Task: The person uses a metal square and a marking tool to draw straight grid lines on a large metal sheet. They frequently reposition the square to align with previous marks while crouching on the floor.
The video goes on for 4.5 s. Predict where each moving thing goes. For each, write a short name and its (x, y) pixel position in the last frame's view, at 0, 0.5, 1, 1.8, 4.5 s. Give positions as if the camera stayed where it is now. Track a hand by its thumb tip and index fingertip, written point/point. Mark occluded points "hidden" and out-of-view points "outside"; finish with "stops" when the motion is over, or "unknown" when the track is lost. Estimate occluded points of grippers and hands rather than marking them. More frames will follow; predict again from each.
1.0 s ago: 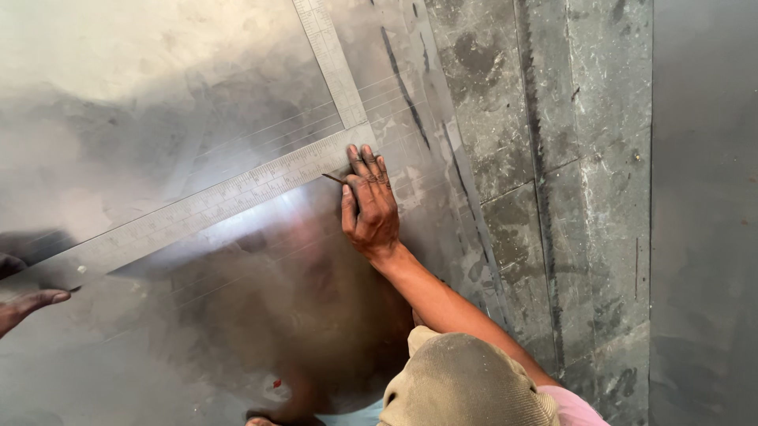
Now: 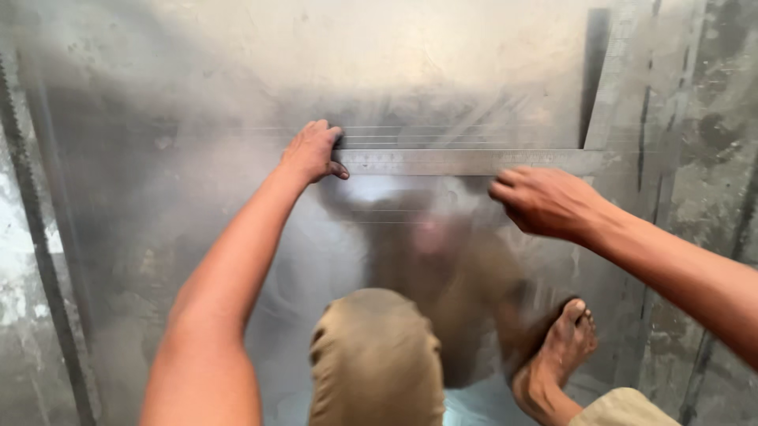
L-shaped metal square: (468, 162) (443, 166) (420, 167) (435, 162) (213, 164)
thin dark marking tool: (494, 182) (532, 181) (527, 183) (334, 179) hidden
left hand: (344, 178)/(339, 139) (328, 183)/(320, 149) (286, 184)/(288, 152) (304, 178)/(296, 144) (83, 173)/(59, 162)
right hand: (514, 202)/(507, 194) (536, 190)/(560, 169) (535, 192)/(541, 184) (336, 187)/(334, 178) (348, 163)/(362, 148)

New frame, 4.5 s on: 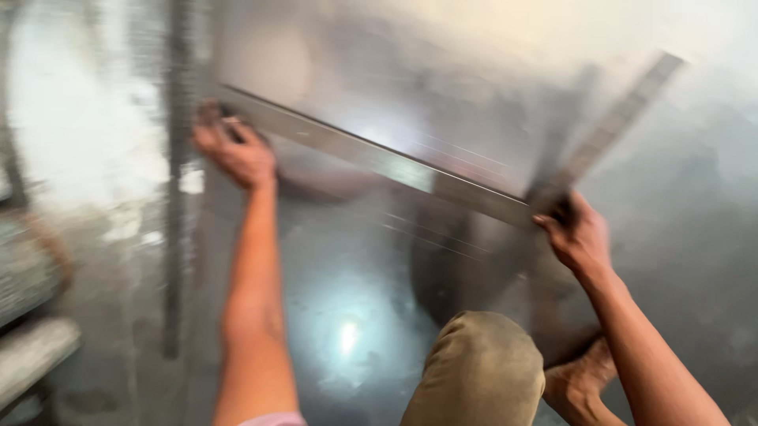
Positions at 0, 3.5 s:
L-shaped metal square: (391, 163) outside
left hand: (229, 114)/(206, 93) (390, 209)/(385, 180)
right hand: (534, 216)/(556, 206) outside

